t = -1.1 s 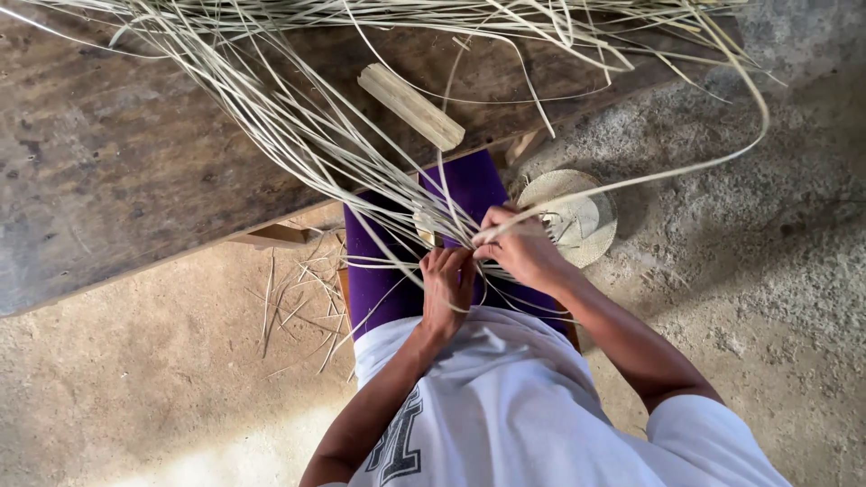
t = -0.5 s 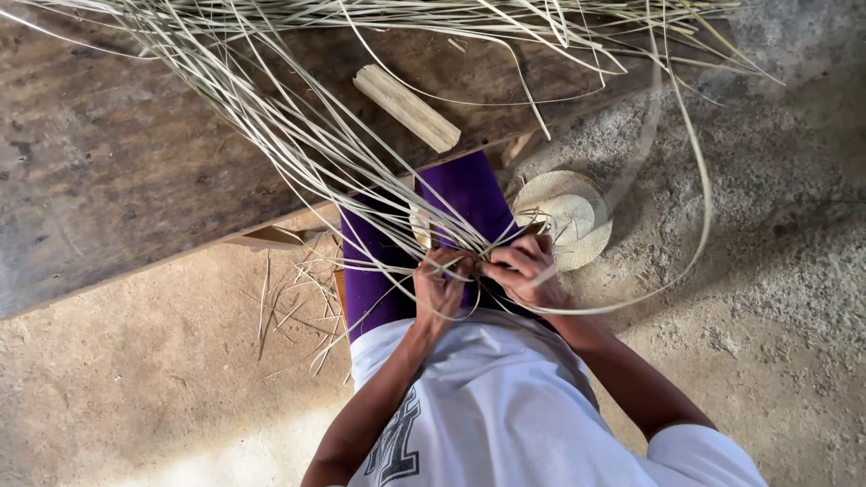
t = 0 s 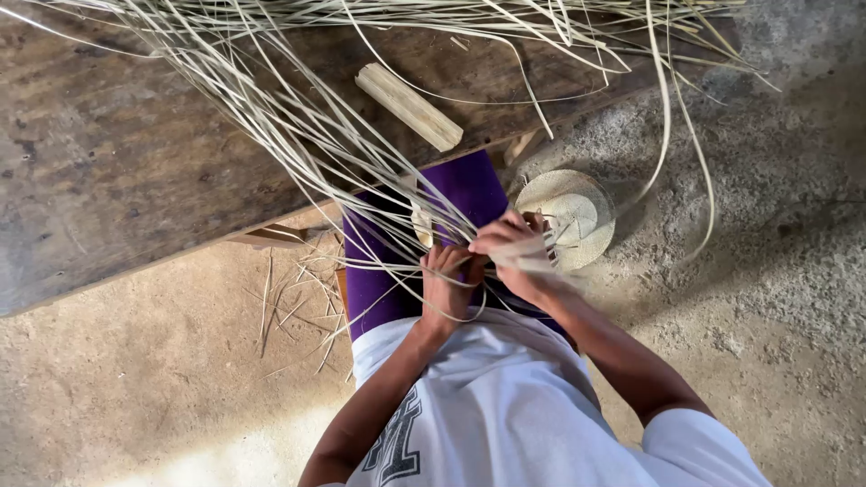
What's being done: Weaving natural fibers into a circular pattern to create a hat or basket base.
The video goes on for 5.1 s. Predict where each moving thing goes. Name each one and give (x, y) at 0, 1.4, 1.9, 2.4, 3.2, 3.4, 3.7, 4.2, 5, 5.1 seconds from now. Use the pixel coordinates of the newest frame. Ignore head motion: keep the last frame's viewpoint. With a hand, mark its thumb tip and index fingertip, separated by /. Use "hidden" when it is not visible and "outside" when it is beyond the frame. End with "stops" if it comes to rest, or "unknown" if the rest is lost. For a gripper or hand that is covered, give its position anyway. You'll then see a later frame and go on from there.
left hand: (478, 264)/(474, 258) (483, 258)/(477, 269) (480, 260)/(478, 266) (479, 262)/(474, 271) (479, 264)/(471, 275) (483, 264)/(469, 281) (483, 263)/(476, 274) stops
right hand: (478, 247)/(475, 252) (496, 261)/(489, 265) (493, 260)/(494, 261) (493, 249)/(493, 252) (475, 257)/(484, 257) (476, 256)/(484, 257) (488, 264)/(490, 270) (490, 270)/(491, 276) (488, 247)/(482, 239) (490, 283)/(484, 255)

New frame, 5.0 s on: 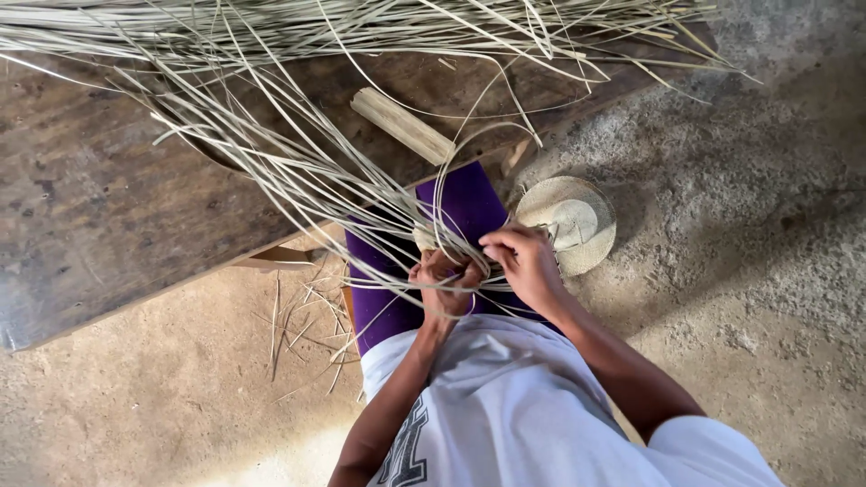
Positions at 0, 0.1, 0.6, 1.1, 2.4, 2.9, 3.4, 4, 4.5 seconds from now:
partly woven bunch of long pale fibers: (390, 207) (390, 212) (376, 221) (380, 209) (393, 223) (394, 224) (369, 222) (384, 225) (388, 223)
single long pale fiber strand: hidden hidden hidden hidden hidden hidden (503, 16) (453, 130) (457, 129)
left hand: (474, 265)/(470, 280) (478, 264)/(473, 275) (477, 262)/(470, 266) (473, 262)/(469, 262) (189, 150)/(116, 159) (477, 284)/(469, 282) (465, 269)/(467, 259) (447, 289)/(451, 288) (468, 280)/(462, 281)
right hand: (485, 255)/(479, 248) (491, 290)/(483, 263) (467, 307)/(471, 305) (687, 247)/(732, 247) (464, 298)/(491, 298) (560, 150)/(559, 154) (525, 85)/(531, 95) (470, 267)/(473, 267) (471, 265)/(475, 263)

